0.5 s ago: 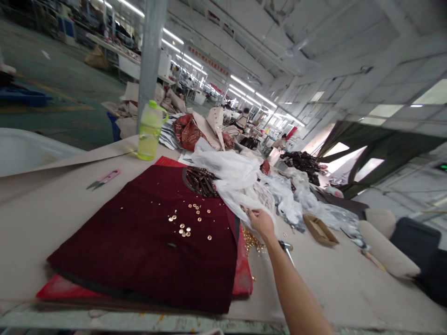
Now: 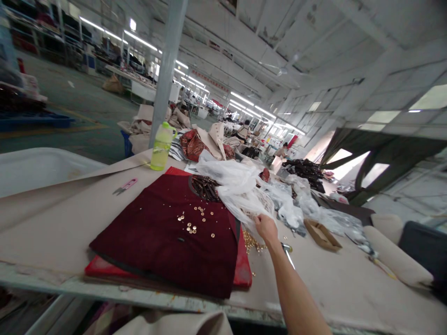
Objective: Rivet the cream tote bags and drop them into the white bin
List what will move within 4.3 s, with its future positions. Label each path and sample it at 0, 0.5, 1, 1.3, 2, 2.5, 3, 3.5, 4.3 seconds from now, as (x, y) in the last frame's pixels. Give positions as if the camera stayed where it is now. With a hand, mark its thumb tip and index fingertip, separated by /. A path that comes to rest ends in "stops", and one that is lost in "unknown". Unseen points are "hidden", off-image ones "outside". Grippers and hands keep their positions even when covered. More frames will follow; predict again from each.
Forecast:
small cream zipper pull strip: hidden (215, 260) outside outside outside outside outside outside hidden
right hand: (254, 217)/(256, 223) (224, 269)/(227, 277) outside outside outside outside outside outside (214, 259)/(207, 253)

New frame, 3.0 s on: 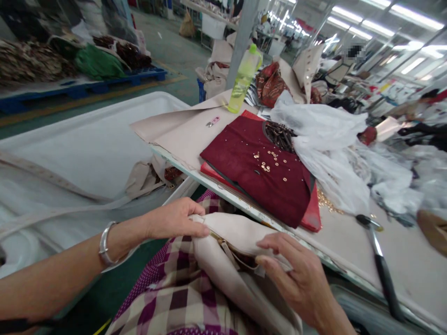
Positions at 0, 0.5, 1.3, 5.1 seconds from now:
cream tote bag with red patterned lining: (241, 272) (234, 260) (245, 240) outside
small cream zipper pull strip: (224, 233) (218, 220) hidden hidden
left hand: (210, 235)/(197, 234) (224, 229)/(212, 226) (276, 202)/(276, 185) outside
right hand: (256, 257)/(253, 249) (245, 242)/(241, 244) (287, 193)/(279, 187) (207, 158)/(210, 147)

